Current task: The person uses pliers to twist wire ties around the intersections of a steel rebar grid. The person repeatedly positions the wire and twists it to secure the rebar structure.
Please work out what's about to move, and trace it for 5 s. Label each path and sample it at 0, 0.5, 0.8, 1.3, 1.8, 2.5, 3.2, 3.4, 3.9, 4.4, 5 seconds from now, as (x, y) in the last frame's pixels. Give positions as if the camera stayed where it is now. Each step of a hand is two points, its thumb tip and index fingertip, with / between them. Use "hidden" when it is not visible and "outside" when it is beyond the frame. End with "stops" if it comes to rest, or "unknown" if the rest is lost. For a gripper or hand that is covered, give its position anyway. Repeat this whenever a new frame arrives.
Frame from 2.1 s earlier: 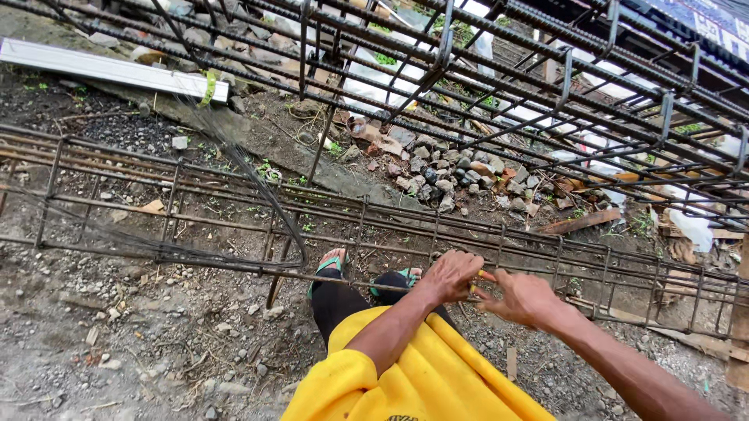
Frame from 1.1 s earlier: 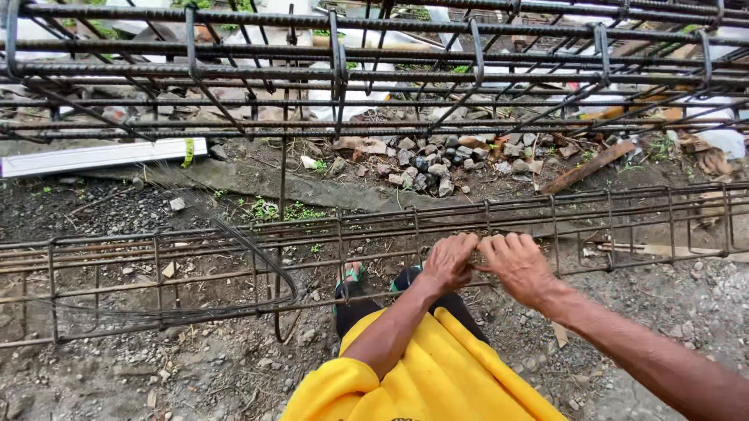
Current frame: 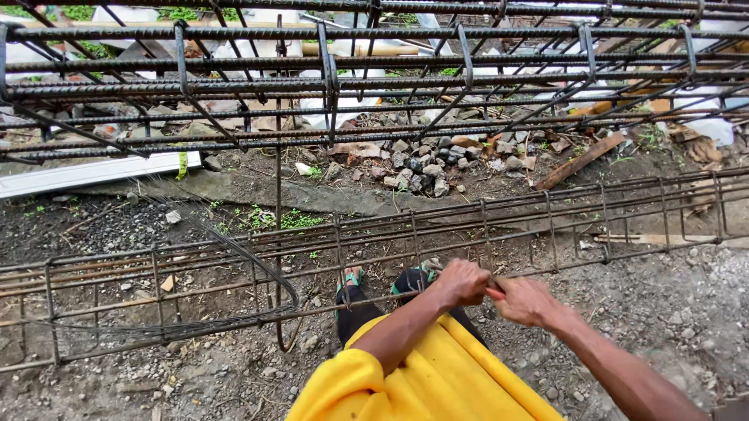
red-handled pliers: (494, 290) (489, 350) (519, 362) (549, 372) (597, 331) (553, 346) (580, 339) (583, 335) (587, 323) (572, 297) (543, 294)
left hand: (484, 290)/(477, 289) (467, 326)/(457, 337) (496, 341)/(488, 346) (556, 364)/(552, 360) (539, 371)/(543, 372) (535, 336)/(531, 349) (471, 263)/(470, 260) (475, 250)/(461, 256) (459, 255)/(460, 259) (469, 260)/(468, 265) (527, 270)/(523, 265)
right hand: (498, 304)/(501, 299) (503, 369)/(509, 373) (516, 375)/(532, 375) (538, 372)/(552, 373) (594, 345)/(577, 340) (551, 353)/(543, 352) (565, 334)/(562, 346) (567, 330)/(559, 331) (575, 321)/(566, 323) (564, 296)/(554, 300) (539, 300)/(527, 292)

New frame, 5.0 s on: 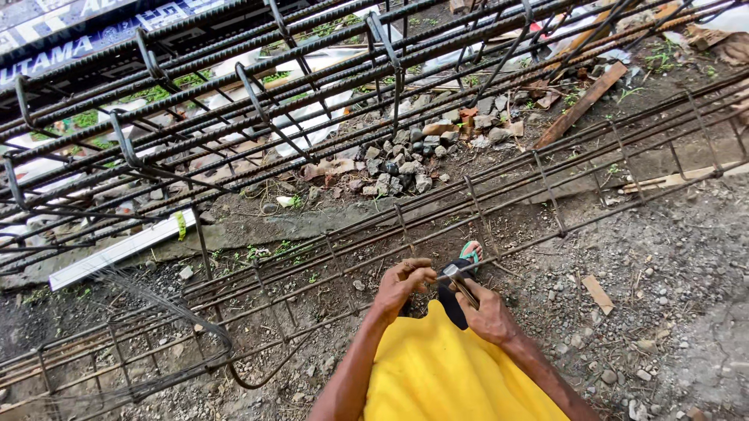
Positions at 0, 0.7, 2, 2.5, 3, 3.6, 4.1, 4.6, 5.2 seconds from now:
red-handled pliers: (465, 289) (462, 278) (440, 256) (436, 253) (437, 252) (430, 252) (427, 247) (420, 240) (421, 238)
left hand: (427, 270)/(432, 263) (404, 244)/(401, 240) (415, 236)/(414, 232) (410, 241)/(410, 222) (411, 235)/(405, 235) (409, 234)/(411, 238) (411, 249)/(414, 252) (414, 267)/(417, 261) (405, 255)/(399, 258)
right hand: (459, 296)/(450, 289) (456, 284)/(460, 273) (434, 269)/(429, 269) (433, 265)/(428, 267) (428, 259)/(423, 261) (423, 260)/(418, 262) (417, 254)/(413, 259) (409, 245)/(414, 252) (415, 247)/(414, 253)

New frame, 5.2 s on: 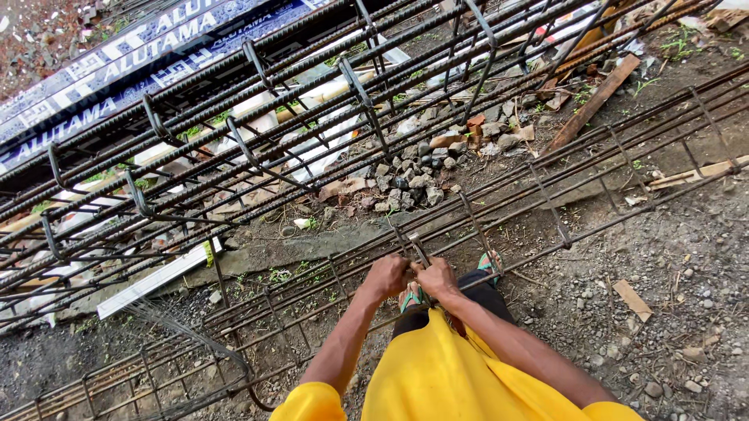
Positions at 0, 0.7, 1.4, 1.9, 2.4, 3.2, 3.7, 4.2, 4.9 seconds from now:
red-handled pliers: (424, 257) (430, 260) (429, 263) (432, 258) (424, 256) (418, 255) (420, 253) (432, 276) (460, 264)
left hand: (409, 275)/(404, 278) (405, 271)/(407, 263) (401, 263)/(392, 259) (400, 281)/(397, 267) (392, 268)/(398, 262) (413, 267)/(413, 276) (410, 274)/(406, 280) (411, 276)/(407, 263) (403, 256)/(406, 262)
right hand: (418, 267)/(419, 272) (422, 271)/(420, 275) (421, 272)/(420, 273) (415, 264)/(426, 276) (415, 266)/(421, 273) (414, 272)/(416, 275) (427, 269)/(431, 260) (410, 273)/(416, 275) (483, 279)/(466, 276)

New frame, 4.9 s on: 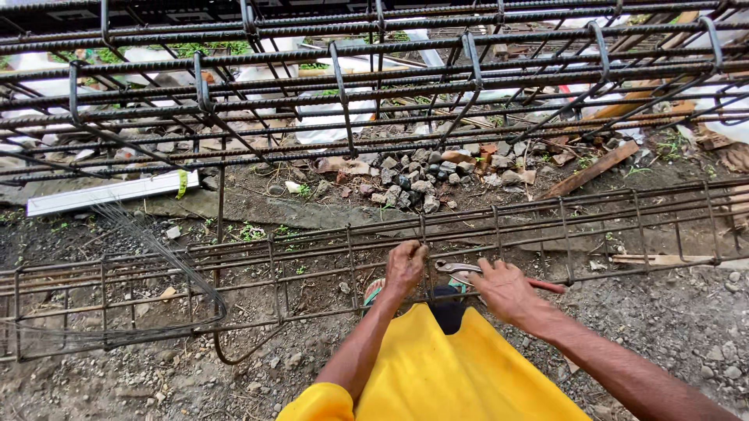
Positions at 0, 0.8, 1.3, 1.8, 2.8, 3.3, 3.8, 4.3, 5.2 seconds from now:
red-handled pliers: (477, 271) (474, 265) (491, 304) (479, 268) (486, 260) (489, 266) (503, 279) (507, 316) (507, 370)
left hand: (423, 248)/(423, 254) (426, 248)/(426, 250) (453, 295)/(471, 270) (464, 284)/(470, 264) (474, 270)/(482, 249) (494, 279)/(486, 252) (492, 281)/(496, 272) (505, 315)/(493, 320) (505, 396)/(514, 368)
right hand: (496, 291)/(479, 284) (484, 281)/(481, 275) (466, 295)/(468, 299) (495, 283)/(496, 262) (512, 280)/(503, 246) (521, 287)/(499, 246) (514, 291)/(519, 271) (524, 327)/(511, 316) (489, 340)/(483, 337)

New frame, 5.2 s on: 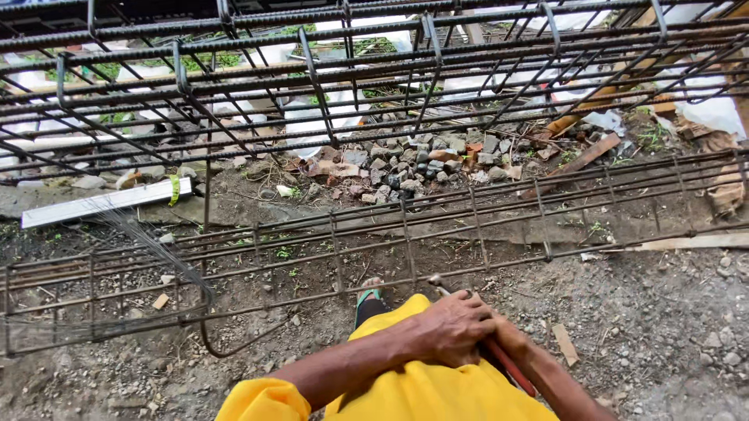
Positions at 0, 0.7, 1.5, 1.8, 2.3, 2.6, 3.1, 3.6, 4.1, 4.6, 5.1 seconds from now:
red-handled pliers: (487, 339) (545, 322) (547, 347) (547, 320) (548, 284) (536, 269) (524, 252) (502, 241) (510, 246) (513, 241) (516, 246)
left hand: (482, 359)/(491, 332) (566, 361)/(560, 348) (517, 337)/(522, 334) (500, 296)/(500, 306) (479, 278)/(468, 222) (474, 280)/(470, 229) (460, 227)/(454, 247) (461, 221)/(456, 218) (469, 229)/(472, 231) (470, 221)/(463, 218) (472, 235)/(466, 224)
right hand: (471, 316)/(465, 313) (533, 338)/(525, 329) (548, 349)/(536, 327) (539, 332)/(532, 312) (540, 286)/(538, 277) (535, 277)/(531, 278) (518, 259)/(510, 255) (499, 249)/(490, 251) (511, 260)/(505, 265) (509, 251)/(502, 254) (514, 260)/(507, 264)

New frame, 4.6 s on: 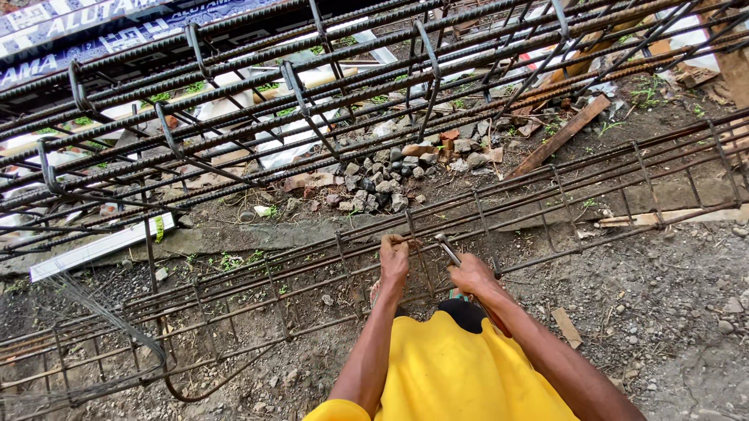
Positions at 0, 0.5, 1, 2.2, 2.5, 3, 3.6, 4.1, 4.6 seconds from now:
red-handled pliers: (454, 258) (458, 264) (459, 261) (435, 257) (435, 259) (434, 258) (438, 251) (428, 245) (423, 242)
left hand: (404, 245)/(401, 240) (415, 255)/(410, 243) (409, 249)/(403, 232) (415, 245)/(417, 244) (419, 263)/(422, 260) (419, 271)/(421, 265) (403, 260)/(408, 256) (412, 266)/(409, 256) (412, 260)/(408, 257)
right hand: (448, 272)/(447, 272) (456, 280)/(452, 283) (453, 277)/(450, 282) (426, 269)/(421, 268) (421, 268)/(420, 269) (423, 267)/(421, 268) (421, 258)/(426, 265) (418, 256)/(424, 265) (429, 241)/(429, 255)

